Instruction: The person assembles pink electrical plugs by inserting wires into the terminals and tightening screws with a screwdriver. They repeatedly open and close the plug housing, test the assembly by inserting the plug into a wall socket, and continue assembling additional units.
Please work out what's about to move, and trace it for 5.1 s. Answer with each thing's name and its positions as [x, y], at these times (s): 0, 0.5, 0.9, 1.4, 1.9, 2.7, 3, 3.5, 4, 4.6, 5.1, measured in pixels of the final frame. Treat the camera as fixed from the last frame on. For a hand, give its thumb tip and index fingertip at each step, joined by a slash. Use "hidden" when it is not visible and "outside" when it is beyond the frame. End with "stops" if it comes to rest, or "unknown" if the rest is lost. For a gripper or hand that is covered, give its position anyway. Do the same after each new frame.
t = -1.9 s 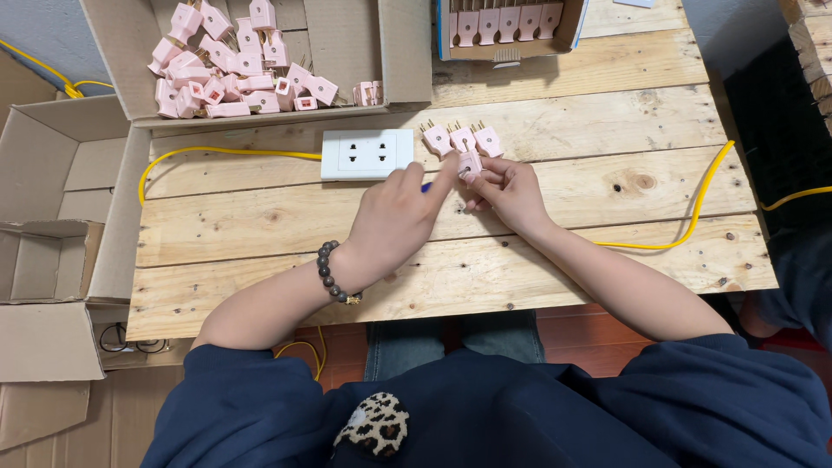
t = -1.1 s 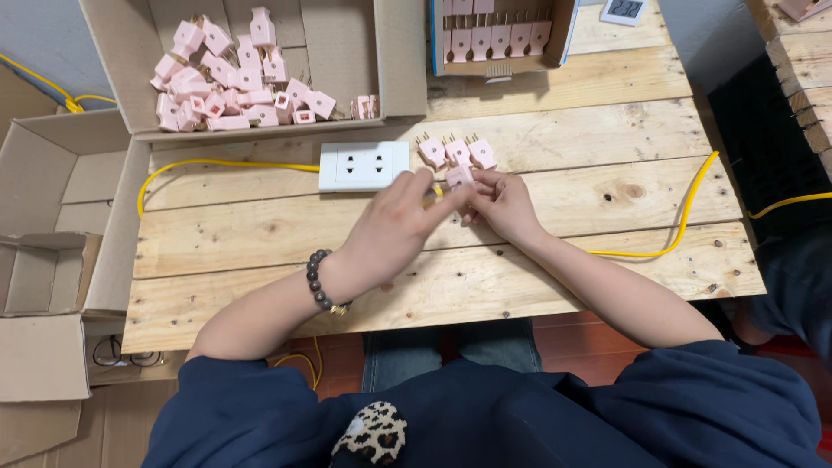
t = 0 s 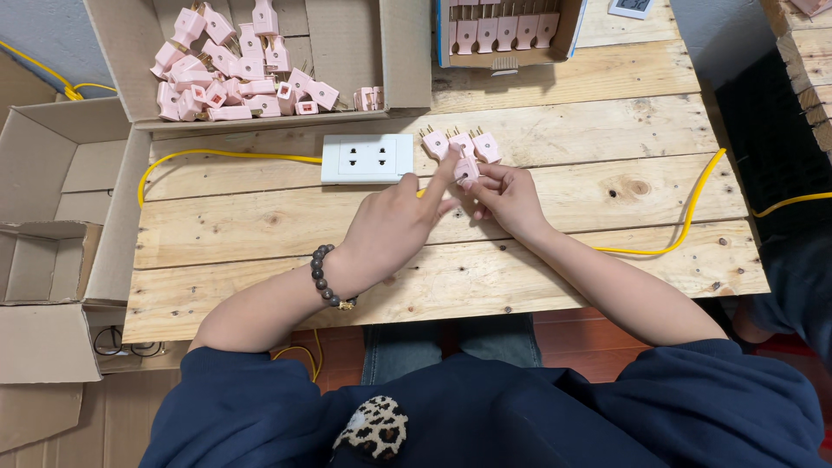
pink plug body: [465, 170] [463, 173] [466, 168] [468, 173] [464, 173] [540, 109] [482, 145] [445, 136] [399, 125] [385, 153] [389, 146]
yellow and blue screwdriver: [424, 192] [432, 179] [437, 188] [434, 184] [442, 188] [451, 191] [445, 196] [432, 206] stops
yellow cable: [676, 244] [677, 245] [677, 245] [673, 245] [677, 244] [668, 248] [662, 248] [624, 239] [580, 159] [571, 153] [564, 160]
left hand: [439, 198]/[458, 170] [444, 201]/[482, 184] [443, 203]/[471, 182] [447, 193]/[482, 171] [443, 189]/[465, 164] [441, 195]/[440, 182] [443, 203]/[446, 183] [446, 178]/[462, 165] [402, 139]/[410, 110] [393, 162]/[395, 142] [394, 159]/[395, 136]
right hand: [467, 187]/[464, 170] [466, 190]/[463, 173] [469, 186]/[465, 171] [469, 184]/[462, 177] [464, 188]/[461, 173] [534, 119]/[530, 114] [475, 167]/[487, 140] [456, 196]/[499, 133] [385, 177]/[402, 131] [398, 199]/[399, 154] [399, 193]/[399, 150]

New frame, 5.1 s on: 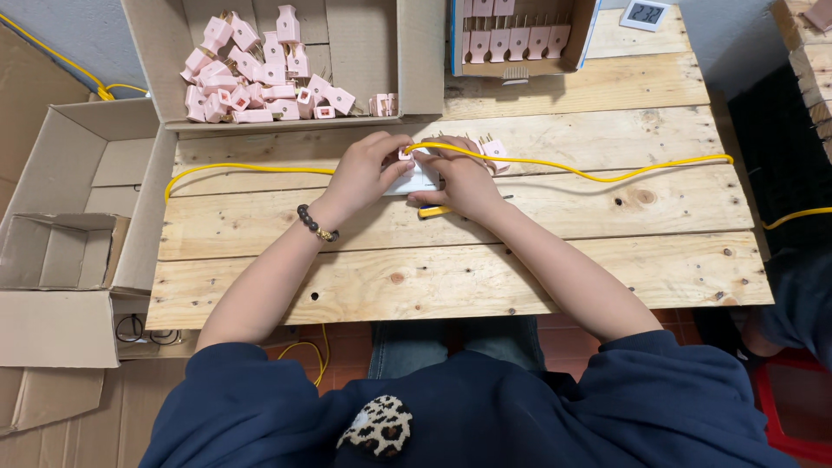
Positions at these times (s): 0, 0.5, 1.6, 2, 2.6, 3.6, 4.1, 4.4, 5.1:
pink plug body: [406, 153] [405, 153] [393, 142] [373, 147] [374, 155] [369, 152] [398, 176] [460, 210] [510, 159]
yellow cable: [575, 172] [575, 174] [573, 156] [563, 156] [571, 170] [582, 201] [597, 230] [639, 273] [659, 275]
left hand: [410, 166]/[411, 144] [410, 163]/[413, 145] [396, 147]/[393, 127] [378, 153]/[376, 135] [380, 163]/[376, 147] [388, 163]/[369, 133] [413, 196]/[398, 155] [441, 230]/[431, 189] [441, 193]/[435, 176]
right hand: [414, 199]/[414, 158] [409, 199]/[413, 156] [408, 198]/[409, 154] [411, 196]/[411, 154] [407, 196]/[409, 162] [393, 189]/[375, 173] [384, 187]/[391, 149] [460, 213]/[463, 233] [518, 171]/[504, 172]

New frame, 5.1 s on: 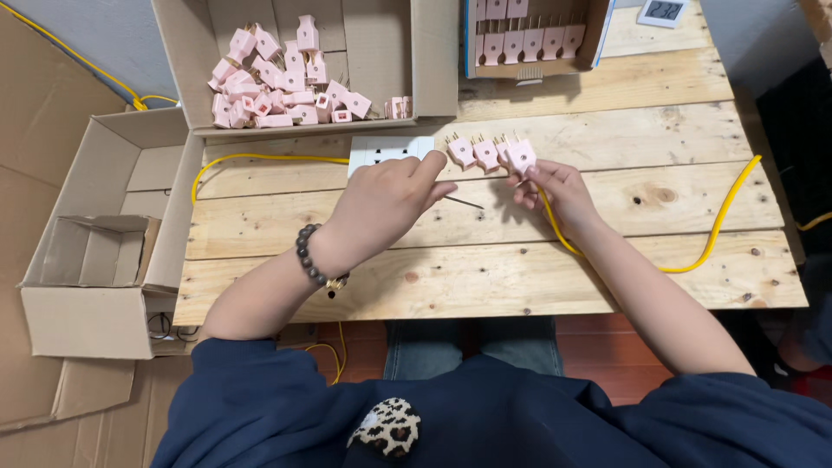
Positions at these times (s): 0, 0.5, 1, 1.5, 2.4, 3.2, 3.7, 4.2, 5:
pink plug body: [521, 156] [528, 159] [530, 158] [524, 165] [524, 175] stops
yellow and blue screwdriver: [445, 196] [477, 203] [482, 197] [475, 187] [469, 178] stops
left hand: [450, 186]/[443, 170] [474, 216]/[462, 200] [481, 208]/[484, 192] [471, 195]/[472, 187] [458, 190]/[479, 165] [471, 191]/[480, 165] [457, 185]/[486, 168] [466, 183]/[470, 167] [462, 182]/[471, 163]
right hand: [529, 168]/[515, 169] [529, 172]/[519, 167] [534, 172]/[527, 166] [527, 182]/[520, 165] stops

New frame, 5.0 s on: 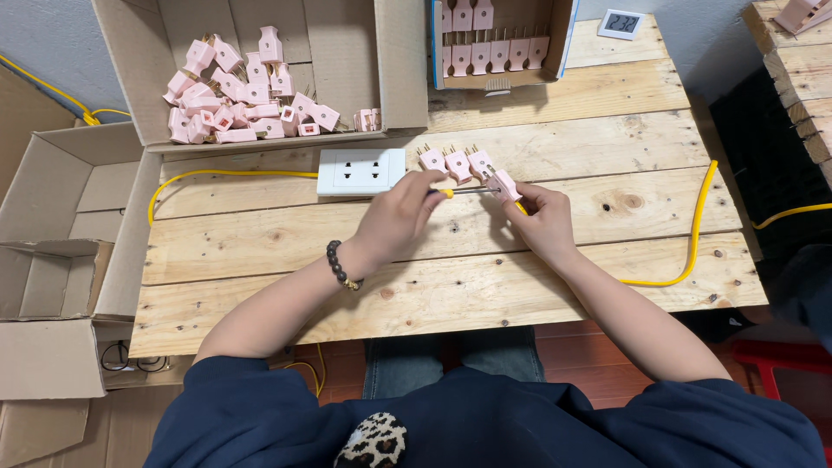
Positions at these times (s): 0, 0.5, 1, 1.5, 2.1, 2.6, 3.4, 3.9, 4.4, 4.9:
pink plug body: [504, 186] [506, 183] [523, 156] [521, 146] [511, 146] [529, 139] [539, 132] [483, 168] [464, 202] [466, 196]
yellow and blue screwdriver: [447, 192] [444, 194] [449, 193] [454, 213] [458, 214] [457, 214] [462, 218] [449, 218] stops
yellow cable: [663, 283] [662, 284] [661, 283] [673, 279] [662, 275] [662, 277] [664, 278] [651, 273] [637, 270] [635, 269]
left hand: [442, 199]/[450, 179] [435, 191]/[436, 175] [445, 197]/[448, 189] [449, 220]/[452, 207] [450, 222]/[455, 210] [450, 223]/[455, 210] [454, 223]/[459, 210] [461, 222]/[464, 192] [468, 221]/[458, 183] [465, 215]/[455, 182]
right hand: [507, 197]/[504, 179] [509, 198]/[506, 178] [528, 174]/[524, 159] [522, 162]/[514, 167] [526, 168]/[528, 139] [537, 149]/[547, 126] [542, 142]/[553, 122] [503, 172]/[489, 176] [471, 210]/[457, 201] [474, 208]/[462, 198]

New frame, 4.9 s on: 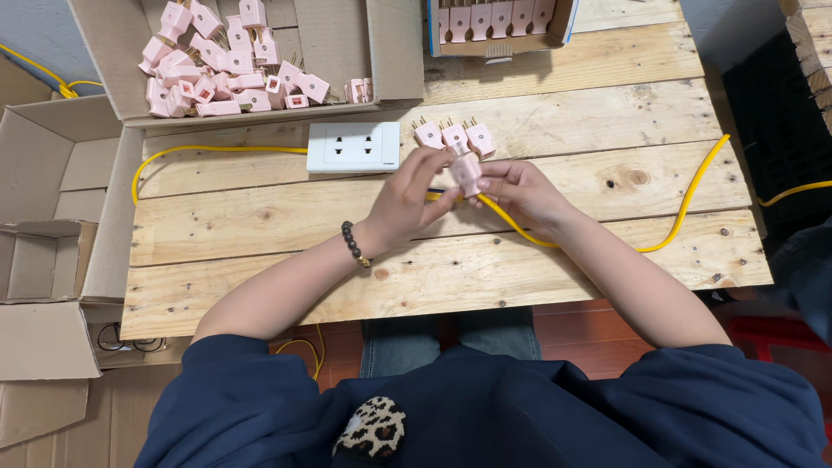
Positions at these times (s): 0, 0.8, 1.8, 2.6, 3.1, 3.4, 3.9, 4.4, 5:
pink plug body: [467, 173] [516, 127] [492, 153] [484, 171] [481, 170] [481, 171] [472, 194] [478, 171] [475, 176]
pink plug cover: hidden hidden hidden hidden hidden hidden hidden [461, 202] [451, 216]
yellow and blue screwdriver: [446, 196] [456, 195] [440, 173] [424, 179] [427, 179] [409, 188] [375, 188] stops
yellow cable: [643, 250] [659, 253] [654, 257] [653, 260] [657, 261] [659, 262] [655, 260] stops
left hand: [465, 194]/[455, 158] [440, 209]/[448, 191] [429, 181]/[446, 172] [417, 195]/[441, 177] [422, 188]/[429, 171] [400, 191]/[404, 179] [456, 200]/[472, 168] [458, 210]/[463, 182] [449, 184]/[459, 156]
right hand: [475, 186]/[462, 175] [527, 139]/[509, 130] [500, 167]/[489, 153] [487, 181]/[475, 168] [490, 176]/[476, 165] [493, 174]/[479, 169] [484, 187]/[467, 191] [492, 170]/[476, 177] [492, 173]/[474, 168]

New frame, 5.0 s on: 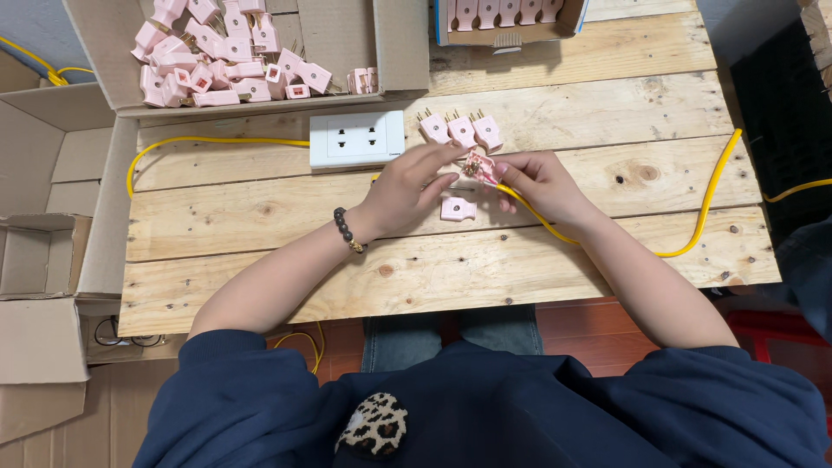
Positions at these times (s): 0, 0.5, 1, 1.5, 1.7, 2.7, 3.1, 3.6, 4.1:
pink plug body: [481, 168] [480, 192] [477, 188] [479, 185] stops
brass plug pins: [465, 160] [467, 177] [468, 175] [468, 184] [470, 173] [478, 184] [430, 129] [452, 175] [458, 171]
left hand: [456, 176]/[467, 147] [454, 175]/[465, 166] [454, 172]/[463, 165] [460, 180]/[469, 178] [457, 172]/[464, 168] [466, 187]/[465, 191] [415, 131]/[422, 127] [442, 176]/[445, 174] [443, 172]/[449, 165]
right hand: [499, 165]/[481, 159] [491, 181]/[487, 182] [486, 192]/[474, 189] [490, 183]/[483, 178] [487, 182]/[483, 176] [501, 161]/[495, 165] [539, 130]/[531, 136] [565, 116]/[572, 90] [490, 166]/[493, 150]

